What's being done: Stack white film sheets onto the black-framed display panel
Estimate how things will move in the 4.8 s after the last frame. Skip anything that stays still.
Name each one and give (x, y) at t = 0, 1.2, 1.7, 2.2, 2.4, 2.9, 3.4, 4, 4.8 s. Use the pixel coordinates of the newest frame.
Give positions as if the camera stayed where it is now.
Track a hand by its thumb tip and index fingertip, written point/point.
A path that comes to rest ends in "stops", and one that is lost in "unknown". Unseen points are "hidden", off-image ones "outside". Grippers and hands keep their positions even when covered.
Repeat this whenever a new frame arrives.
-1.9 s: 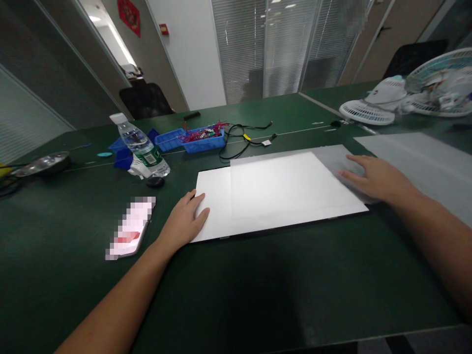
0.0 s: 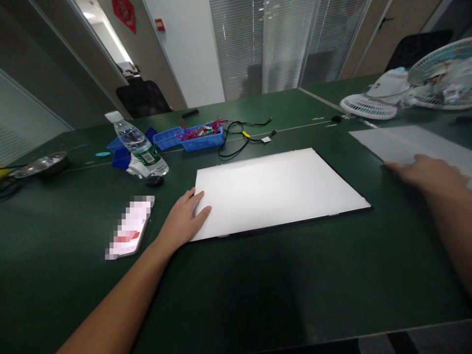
translucent film sheet: (420, 152) (318, 179) (299, 187) (285, 193) (284, 192) (282, 193) (275, 191) stops
right hand: (385, 159)/(414, 160) (320, 185)/(321, 191) unknown

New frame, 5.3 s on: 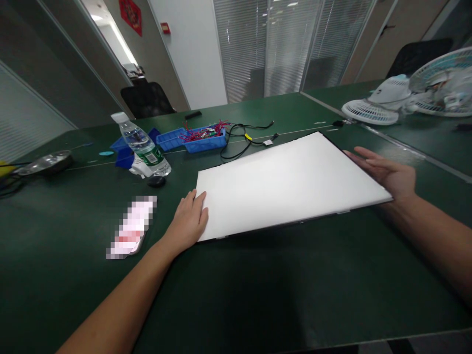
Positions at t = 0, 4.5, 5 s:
black-framed display panel: (284, 187) hidden (269, 192)

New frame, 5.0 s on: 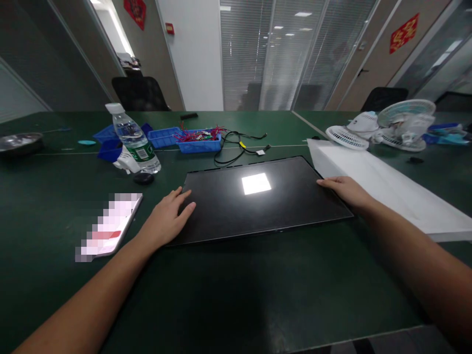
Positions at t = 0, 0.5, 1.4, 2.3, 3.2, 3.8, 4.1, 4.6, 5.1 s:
black-framed display panel: (258, 199) (245, 201) stops
translucent film sheet: (387, 189) (375, 184) (277, 185) (257, 194) (245, 200) stops
translucent film sheet: hidden hidden (382, 186) (382, 186) (382, 186) (382, 186) (386, 182) (372, 178) (289, 183)
right hand: (315, 179)/(317, 189) (319, 186)/(327, 180) (316, 203)/(309, 200) (313, 189)/(315, 178) (304, 197)/(299, 188) (335, 181)/(342, 171) (350, 183)/(365, 186) (341, 180)/(345, 178) (313, 206)/(303, 204)

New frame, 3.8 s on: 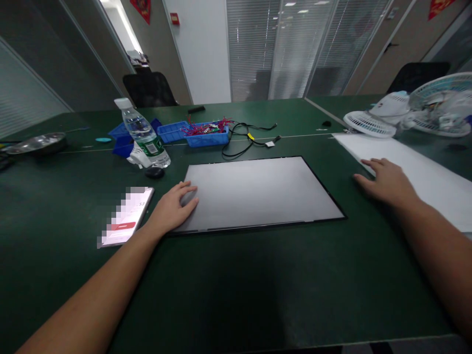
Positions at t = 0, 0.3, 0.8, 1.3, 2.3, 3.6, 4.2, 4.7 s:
translucent film sheet: (417, 177) (418, 173) (402, 169) (302, 176) (280, 191) (255, 193) stops
right hand: (354, 174)/(362, 163) (372, 175)/(390, 179) (362, 172)/(367, 170) (328, 200)/(317, 198) (340, 175)/(342, 174) (319, 188)/(312, 180) (365, 169)/(378, 160) unknown

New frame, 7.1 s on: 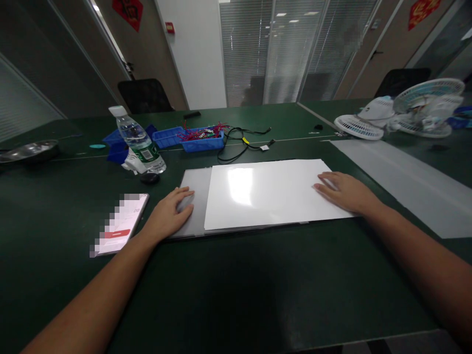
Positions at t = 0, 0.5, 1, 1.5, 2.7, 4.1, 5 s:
translucent film sheet: (409, 180) (409, 180) (409, 180) (409, 180) hidden (277, 190) (260, 190)
glossy white sheet: (274, 194) (264, 198) (257, 198) (251, 197) (243, 198) (243, 198) hidden
right hand: (317, 186)/(318, 177) (322, 177)/(328, 164) (321, 181)/(324, 168) (316, 185)/(316, 169) unknown

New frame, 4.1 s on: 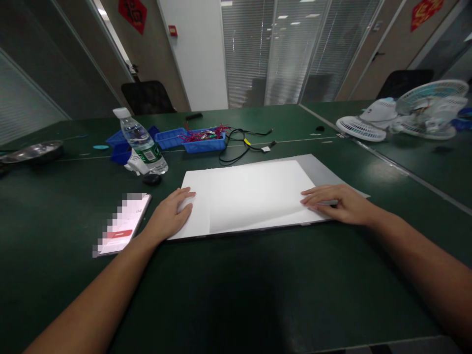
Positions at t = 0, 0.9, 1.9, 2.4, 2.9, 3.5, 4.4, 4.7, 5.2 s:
translucent film sheet: (279, 192) (261, 191) (252, 198) (249, 198) (250, 198) (250, 198) (252, 194) stops
left hand: (191, 205)/(194, 195) (192, 203)/(194, 195) (191, 203)/(193, 193) (187, 203)/(194, 194) (190, 203)/(194, 193) (196, 206)/(193, 193) (196, 207)/(193, 191) (214, 217)/(218, 200) (224, 229)/(237, 219)
right hand: (315, 208)/(305, 208) (323, 186)/(325, 176) (317, 191)/(314, 180) (316, 193)/(311, 185) (315, 193)/(311, 186) (308, 188)/(308, 183) (318, 183)/(314, 171) (317, 184)/(312, 170) (319, 185)/(316, 171)

